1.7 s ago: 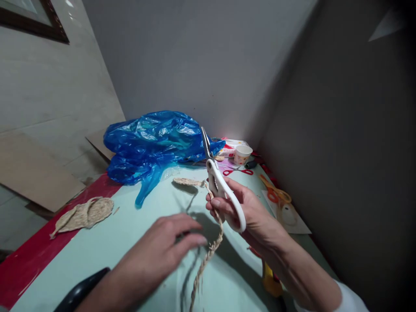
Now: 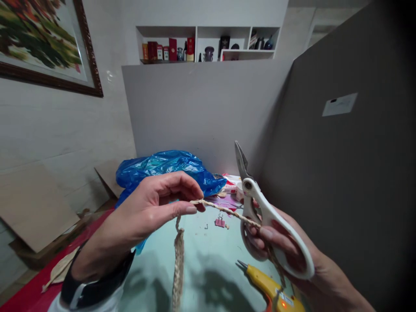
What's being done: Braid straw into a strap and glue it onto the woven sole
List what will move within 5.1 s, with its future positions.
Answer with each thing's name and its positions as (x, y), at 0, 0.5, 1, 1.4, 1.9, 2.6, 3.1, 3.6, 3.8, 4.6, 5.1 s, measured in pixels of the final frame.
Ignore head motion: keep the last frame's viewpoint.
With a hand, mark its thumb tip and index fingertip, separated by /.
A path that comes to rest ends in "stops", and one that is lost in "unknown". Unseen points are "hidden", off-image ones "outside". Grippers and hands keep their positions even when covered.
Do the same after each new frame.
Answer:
white-handled scissors: (252, 193) (243, 224) (239, 227) (237, 231) (236, 228) (236, 230) (240, 215) (252, 196) (264, 191) (268, 189) (270, 188)
woven straw sole with braided strand: (178, 264) (154, 249) (156, 239) (155, 258) (161, 252) (161, 250) (167, 249) (165, 238) (155, 239) (174, 252) (170, 255)
left hand: (202, 203)/(201, 198) (181, 192)/(183, 192) (184, 196)/(179, 199) (182, 199)/(166, 200) (183, 198)/(168, 198) (185, 198)/(168, 199) (192, 188)/(188, 181) (192, 181)/(199, 182) (194, 183)/(200, 184) (203, 201)/(200, 209) (203, 191)/(198, 199)
right hand: (256, 228)/(251, 223) (264, 279)/(240, 220) (259, 260)/(248, 220) (262, 255)/(247, 220) (252, 251)/(234, 227) (252, 255)/(242, 221) (232, 244)/(222, 216) (267, 230)/(246, 206) (277, 229)/(253, 204) unknown

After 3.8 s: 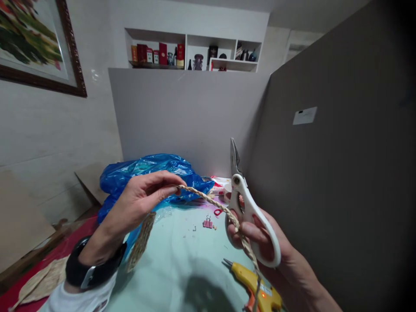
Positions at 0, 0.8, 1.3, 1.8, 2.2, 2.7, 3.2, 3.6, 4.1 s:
white-handled scissors: (240, 191) (247, 189) (250, 189) (239, 201) (229, 213) (229, 212) (227, 205) (230, 200) (240, 195)
woven straw sole with braided strand: (142, 241) (160, 252) (155, 254) (138, 245) (139, 249) (134, 245) (156, 251) (160, 246) (183, 274)
left hand: (180, 186)/(186, 187) (189, 202)/(186, 211) (188, 193)/(183, 201) (178, 188)/(182, 189) (178, 190)/(183, 190) (179, 192)/(183, 192) (188, 189)/(190, 197) (188, 190)/(184, 199) (207, 209)/(209, 220)

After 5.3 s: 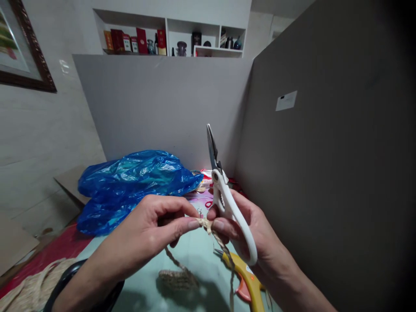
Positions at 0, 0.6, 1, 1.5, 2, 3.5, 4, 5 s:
white-handled scissors: (222, 188) (206, 202) (204, 204) (206, 202) (208, 200) (209, 201) (207, 202) (235, 186)
woven straw sole with braided strand: (177, 279) (145, 263) (142, 267) (142, 268) (150, 275) (149, 274) (149, 274) (170, 268)
left hand: (204, 216)/(201, 228) (158, 176)/(160, 188) (150, 173)/(157, 176) (157, 179)/(162, 180) (160, 181)/(164, 183) (160, 179)/(162, 179) (158, 179)/(160, 180) (188, 196)/(189, 204)
right hand: (211, 226)/(212, 194) (225, 222)/(217, 194) (224, 220)/(214, 193) (229, 216)/(217, 190) (232, 214)/(216, 192) (225, 222)/(218, 191) (227, 220)/(216, 193) (216, 211)/(219, 188)

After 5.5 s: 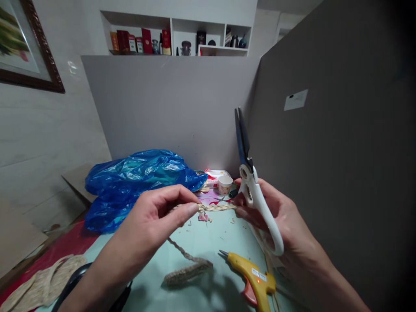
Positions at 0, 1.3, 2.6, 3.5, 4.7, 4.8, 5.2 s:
white-handled scissors: (250, 182) (236, 196) (232, 204) (266, 175) (290, 170) (293, 169) (270, 175)
woven straw sole with braided strand: (187, 273) (148, 288) (150, 290) (180, 292) (183, 295) (184, 295) (193, 292)
left hand: (201, 202)/(199, 212) (175, 182)/(178, 187) (182, 188)/(184, 206) (221, 219)/(213, 236) (219, 213)/(215, 229) (215, 211)/(210, 221) (209, 207)/(203, 220)
right hand: (232, 211)/(235, 187) (232, 215)/(228, 187) (222, 214)/(217, 199) (238, 192)/(246, 189) (251, 190)/(257, 172) (254, 191)/(260, 170) (242, 199)/(245, 176)

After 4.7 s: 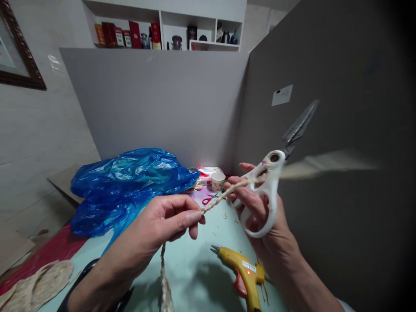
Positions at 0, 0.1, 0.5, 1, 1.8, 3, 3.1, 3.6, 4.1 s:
white-handled scissors: (273, 164) (276, 162) (255, 169) (258, 171) (258, 173) (249, 171) (249, 170) (257, 166) (218, 191)
woven straw sole with braided strand: (166, 294) (167, 293) (177, 289) (172, 294) (180, 291) (172, 290) (173, 292) (162, 298) (155, 281)
left hand: (205, 209)/(202, 225) (202, 207)/(197, 218) (195, 204)/(190, 217) (198, 205)/(197, 217) (197, 207)/(194, 219) (214, 218)/(216, 219) (213, 218)/(213, 223) (209, 206)/(210, 223) (176, 181)/(175, 196)
right hand: (237, 185)/(244, 167) (239, 185)/(247, 165) (227, 194)/(232, 171) (231, 197)/(234, 180) (228, 198)/(230, 180) (224, 195)/(236, 183) (224, 195)/(234, 183) (228, 189)/(232, 171) (220, 210)/(214, 179)

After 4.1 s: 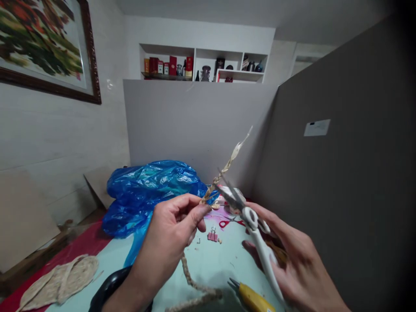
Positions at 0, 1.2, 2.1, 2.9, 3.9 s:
white-handled scissors: (250, 219) (241, 226) (241, 223) (248, 218) (275, 208)
woven straw sole with braided strand: (194, 301) (168, 296) (165, 303) (167, 300) (174, 298)
left hand: (214, 202)/(209, 216) (202, 213)/(205, 227) (205, 206)/(212, 231) (207, 204)/(217, 210) (213, 208)/(223, 203)
right hand: (251, 239)/(246, 205) (255, 237)/(241, 206) (256, 235)/(243, 207) (264, 236)/(249, 207) (257, 218)/(257, 200)

